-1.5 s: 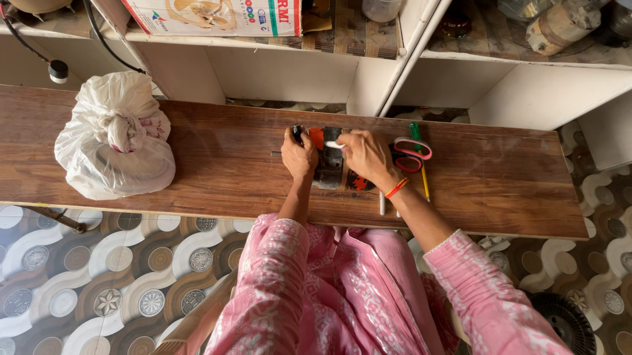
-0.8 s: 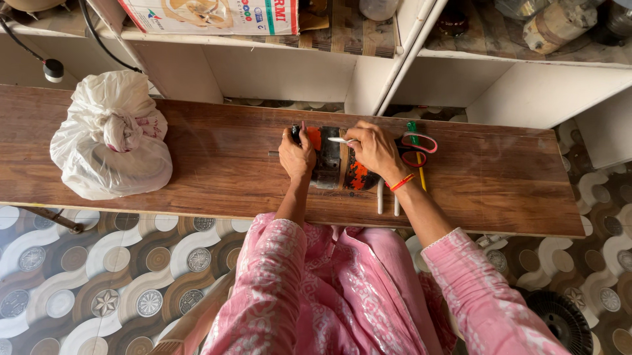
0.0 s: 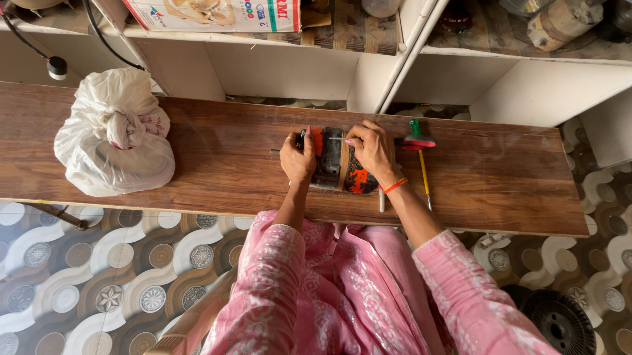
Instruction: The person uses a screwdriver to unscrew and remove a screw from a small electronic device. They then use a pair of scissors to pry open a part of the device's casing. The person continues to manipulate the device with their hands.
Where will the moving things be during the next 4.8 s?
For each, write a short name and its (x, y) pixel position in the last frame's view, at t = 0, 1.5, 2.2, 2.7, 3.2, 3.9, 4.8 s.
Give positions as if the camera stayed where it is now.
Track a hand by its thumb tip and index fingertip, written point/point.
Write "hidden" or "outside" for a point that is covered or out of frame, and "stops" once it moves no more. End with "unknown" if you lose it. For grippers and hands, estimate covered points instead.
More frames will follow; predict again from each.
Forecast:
pink-handled scissors: (398, 142) (395, 161) (393, 142) (395, 147) (396, 140) stops
black-handled screwdriver: (300, 139) (300, 138) (300, 138) (300, 137) (298, 130) (308, 120) (293, 153)
left hand: (309, 129)/(301, 133) (309, 131)/(303, 140) (309, 131)/(303, 139) (309, 127)/(301, 138) (314, 117)/(295, 132) (309, 122)/(306, 112) (303, 151)/(290, 147)
right hand: (348, 137)/(350, 139) (348, 157)/(350, 157) (349, 129)/(348, 134) (349, 133)/(350, 136) (352, 127)/(353, 128) (352, 135)/(346, 134) (348, 130)/(349, 132)

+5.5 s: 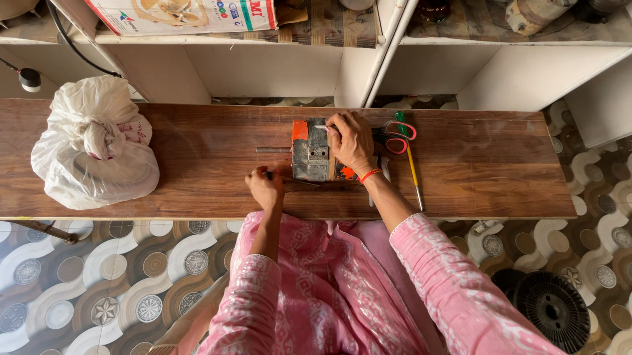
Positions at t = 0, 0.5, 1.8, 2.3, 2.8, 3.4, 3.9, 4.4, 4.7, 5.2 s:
black-handled screwdriver: (286, 178) (300, 183) stops
left hand: (276, 171)/(265, 170) (311, 123)/(307, 116) (299, 118)/(301, 114) (299, 120)/(301, 115) (298, 119)/(301, 115) (298, 118)/(300, 114) (299, 126)/(303, 118) stops
right hand: (330, 125)/(333, 126) (325, 127)/(330, 128) (331, 131)/(324, 134) (329, 129)/(326, 131) (330, 126)/(327, 129) (328, 126)/(326, 129) (329, 128)/(326, 132) (329, 123)/(327, 125) (331, 127)/(329, 130) (333, 146)/(327, 148)

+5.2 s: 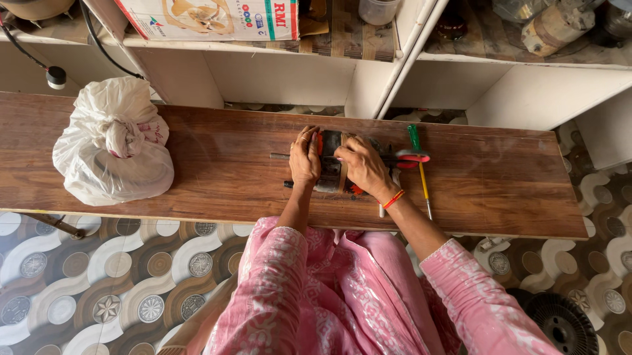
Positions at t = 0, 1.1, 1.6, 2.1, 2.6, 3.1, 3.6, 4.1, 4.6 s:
pink-handled scissors: (391, 159) (400, 162) (399, 152) (395, 148) (392, 153) (390, 151) (390, 147) (396, 138) (392, 134)
right hand: (348, 156)/(341, 157) (354, 153)/(351, 151) (349, 150)/(351, 151) (346, 150)/(350, 150) (346, 149)/(347, 149) (343, 144)/(344, 146) (344, 140)/(343, 141) (350, 130)/(351, 133) (346, 130)/(347, 131)

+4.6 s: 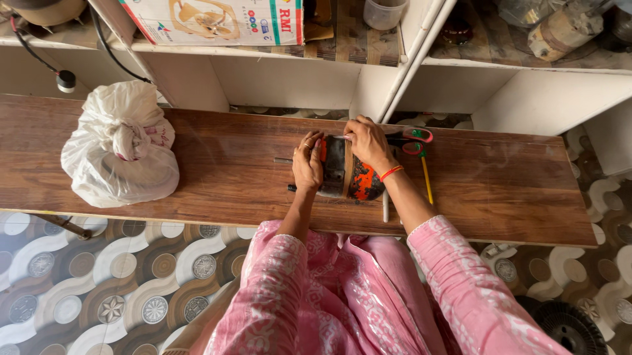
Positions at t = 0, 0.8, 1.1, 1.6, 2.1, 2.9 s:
pink-handled scissors: (394, 138) (390, 139) (394, 157) (400, 159) (398, 155) (395, 150)
right hand: (348, 134)/(349, 135) (345, 134)/(344, 135) (346, 151)/(347, 156) (354, 159)/(353, 157) (352, 154)/(353, 154) (346, 141)/(349, 144)

